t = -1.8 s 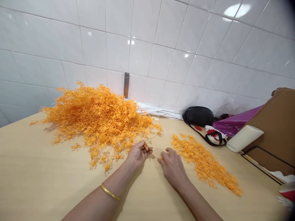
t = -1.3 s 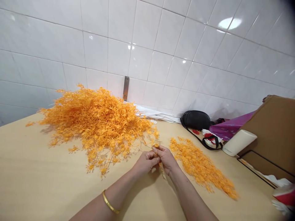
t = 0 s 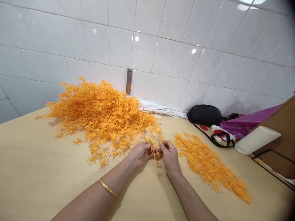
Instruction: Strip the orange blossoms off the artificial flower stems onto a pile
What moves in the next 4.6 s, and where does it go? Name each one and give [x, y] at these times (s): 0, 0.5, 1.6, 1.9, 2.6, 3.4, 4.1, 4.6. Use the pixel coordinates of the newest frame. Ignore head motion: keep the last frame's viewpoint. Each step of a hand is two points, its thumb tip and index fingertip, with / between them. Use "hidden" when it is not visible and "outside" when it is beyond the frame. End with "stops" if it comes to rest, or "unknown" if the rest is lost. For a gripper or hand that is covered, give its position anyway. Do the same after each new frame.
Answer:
orange artificial flower stem with few blossoms: [153, 149] [147, 149] [159, 143] [152, 144] [158, 150] [148, 160] [150, 159] [147, 160]
left hand: [154, 146]/[152, 144] [153, 143]/[149, 144] [161, 144]/[158, 146] [157, 149]/[154, 150] [157, 151]/[155, 157] [152, 139]/[151, 144] [155, 142]/[153, 143] [155, 142]/[151, 150]
right hand: [159, 142]/[160, 146] [171, 141]/[174, 141] [168, 134]/[169, 138] [201, 133]/[199, 138] [160, 139]/[165, 145] [152, 155]/[147, 155] [158, 143]/[156, 145] [178, 138]/[177, 145]

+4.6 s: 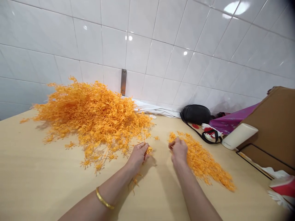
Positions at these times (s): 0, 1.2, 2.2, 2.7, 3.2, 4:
left hand: [151, 142]/[148, 150] [149, 141]/[149, 148] [152, 142]/[155, 142] [150, 140]/[154, 139] [148, 140]/[152, 140] [153, 146]/[153, 147]
right hand: [173, 137]/[172, 144] [175, 139]/[174, 142] [158, 142]/[159, 146] [152, 143]/[148, 145] [153, 143]/[155, 147] [157, 145]/[160, 145]

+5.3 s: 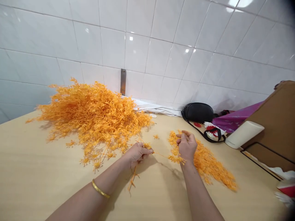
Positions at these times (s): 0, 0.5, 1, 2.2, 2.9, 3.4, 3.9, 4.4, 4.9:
orange artificial flower stem with few blossoms: [144, 153] [144, 157] [143, 156] [147, 139] [140, 149] stops
left hand: [155, 151]/[151, 152] [155, 158]/[149, 157] [154, 151]/[151, 152] [145, 138]/[147, 131] [151, 143]/[147, 145] [152, 143]/[147, 146] [149, 149]/[148, 150] [147, 149]/[148, 152] [148, 148]/[145, 155]
right hand: [182, 133]/[182, 133] [149, 147]/[145, 149] [189, 135]/[183, 137] [155, 140]/[155, 146] [153, 143]/[153, 151] [152, 141]/[156, 150] [166, 134]/[164, 137] [149, 142]/[150, 147] [168, 137]/[169, 136]

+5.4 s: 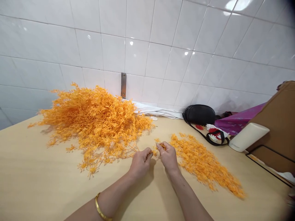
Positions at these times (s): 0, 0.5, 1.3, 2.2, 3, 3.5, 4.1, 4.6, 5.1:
orange artificial flower stem with few blossoms: [143, 153] [137, 150] [137, 153] [157, 155] [170, 153] [170, 152] [154, 161] [100, 186] [82, 205]
left hand: [152, 154]/[148, 160] [146, 150]/[144, 157] [153, 156]/[155, 157] [109, 148]/[113, 145] [120, 144]/[128, 138] [117, 146]/[125, 142] [142, 142]/[143, 143] [107, 148]/[117, 153] [94, 161]/[105, 168]
right hand: [156, 144]/[157, 150] [158, 147]/[157, 148] [172, 140]/[171, 138] [153, 146]/[150, 144] [161, 145]/[158, 137] [166, 145]/[166, 137] [149, 162]/[142, 160] [152, 143]/[150, 144] [128, 166]/[118, 154]

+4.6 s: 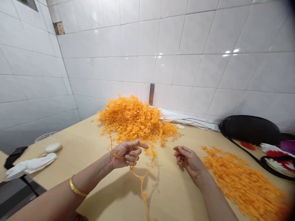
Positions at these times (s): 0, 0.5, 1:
orange artificial flower stem with few blossoms: [134, 169] [123, 176] [124, 190]
left hand: [140, 142]/[147, 147] [131, 148]/[138, 156] [134, 178]/[134, 177]
right hand: [178, 149]/[176, 150] [154, 164]/[146, 151] [159, 157]/[156, 155]

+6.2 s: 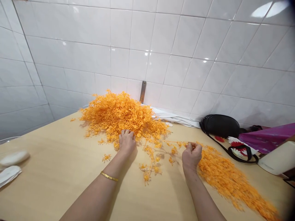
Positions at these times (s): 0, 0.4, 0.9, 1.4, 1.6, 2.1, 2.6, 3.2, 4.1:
orange artificial flower stem full of blossoms: [157, 157] [160, 164] [167, 157] [187, 164] [175, 175] [145, 186] [154, 186] [158, 179] [157, 185]
left hand: [135, 135]/[136, 138] [146, 143]/[145, 143] [138, 140]/[138, 143] [155, 149]/[157, 146] [151, 145]/[152, 149] [153, 156]/[147, 153] [162, 153]/[158, 149] [164, 147]/[162, 150] [159, 143]/[158, 145]
right hand: [189, 144]/[190, 145] [175, 145]/[176, 136] [180, 141]/[178, 137] [193, 141]/[187, 134] [168, 146]/[164, 137] [171, 155]/[168, 148] [174, 150]/[174, 149] [178, 142]/[176, 139] [165, 150]/[165, 143]

